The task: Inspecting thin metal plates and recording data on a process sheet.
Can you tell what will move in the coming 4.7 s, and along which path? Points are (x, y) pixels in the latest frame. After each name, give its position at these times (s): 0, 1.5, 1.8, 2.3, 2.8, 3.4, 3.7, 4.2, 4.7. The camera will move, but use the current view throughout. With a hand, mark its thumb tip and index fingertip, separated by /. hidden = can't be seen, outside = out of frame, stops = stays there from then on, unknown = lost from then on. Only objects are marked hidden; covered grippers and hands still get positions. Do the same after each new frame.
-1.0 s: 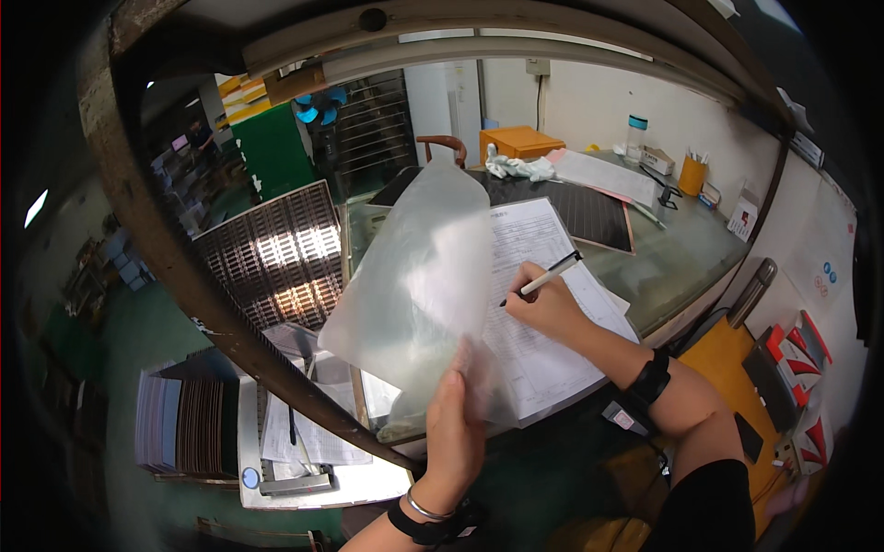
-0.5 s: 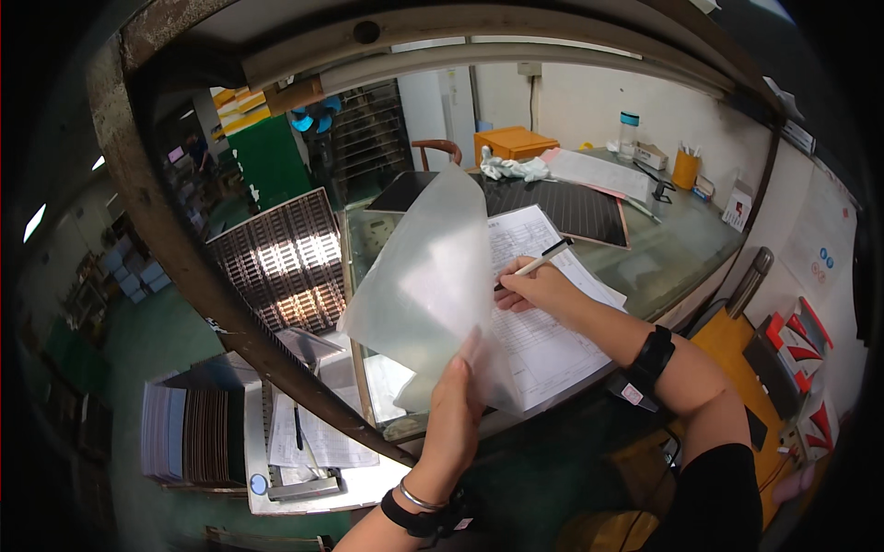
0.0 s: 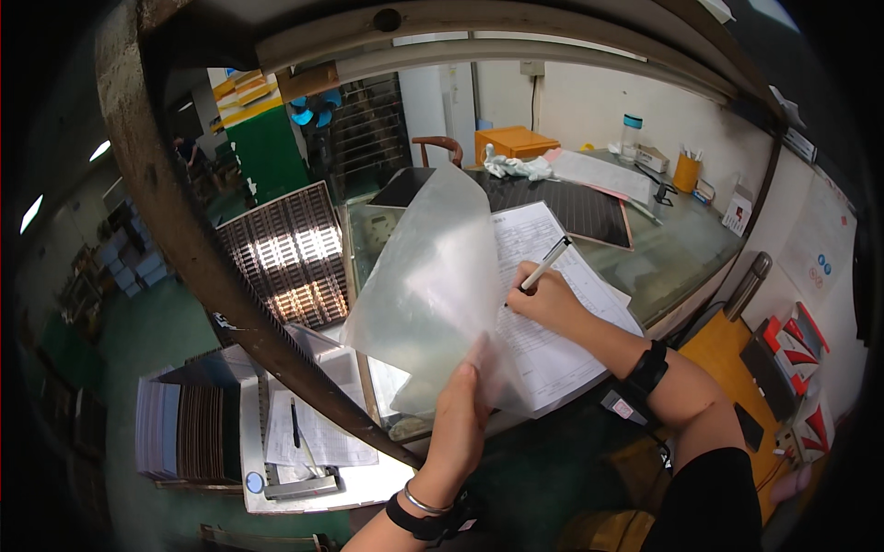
white pen with black grip: (543, 268) (545, 264) (544, 264) (549, 260) (545, 263) (546, 262) (547, 262) (548, 258) (586, 256)
translucent plastic cover sheet: (434, 290) hidden (432, 290) (434, 290) (434, 291) (434, 291) (433, 291) (463, 292) (495, 292)
right hand: (511, 295)/(522, 294) (515, 292)/(525, 291) (516, 292)/(526, 291) (519, 283)/(528, 284) (517, 290)/(527, 289) (518, 289)/(530, 288) (516, 288)/(530, 288) (520, 284)/(532, 287) (557, 250)/(547, 250)

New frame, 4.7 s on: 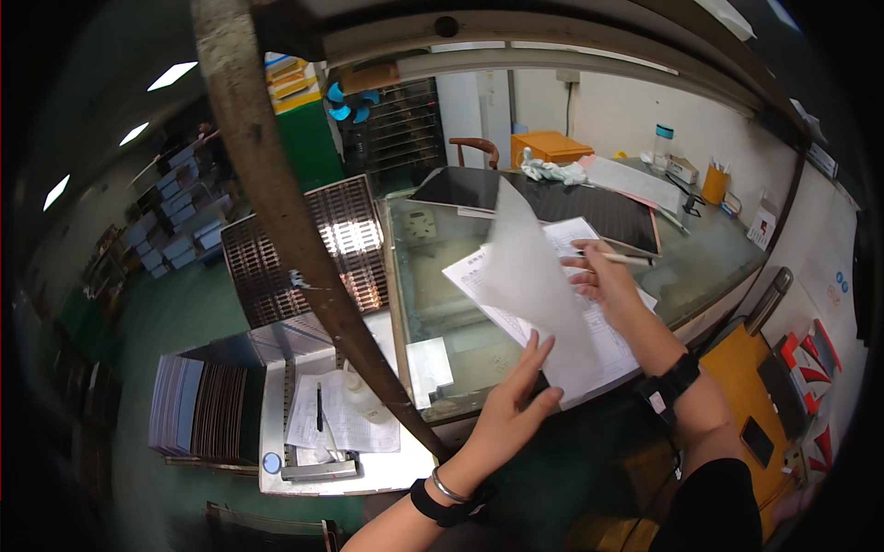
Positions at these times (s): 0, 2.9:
left hand: (549, 384)/(545, 344) outside

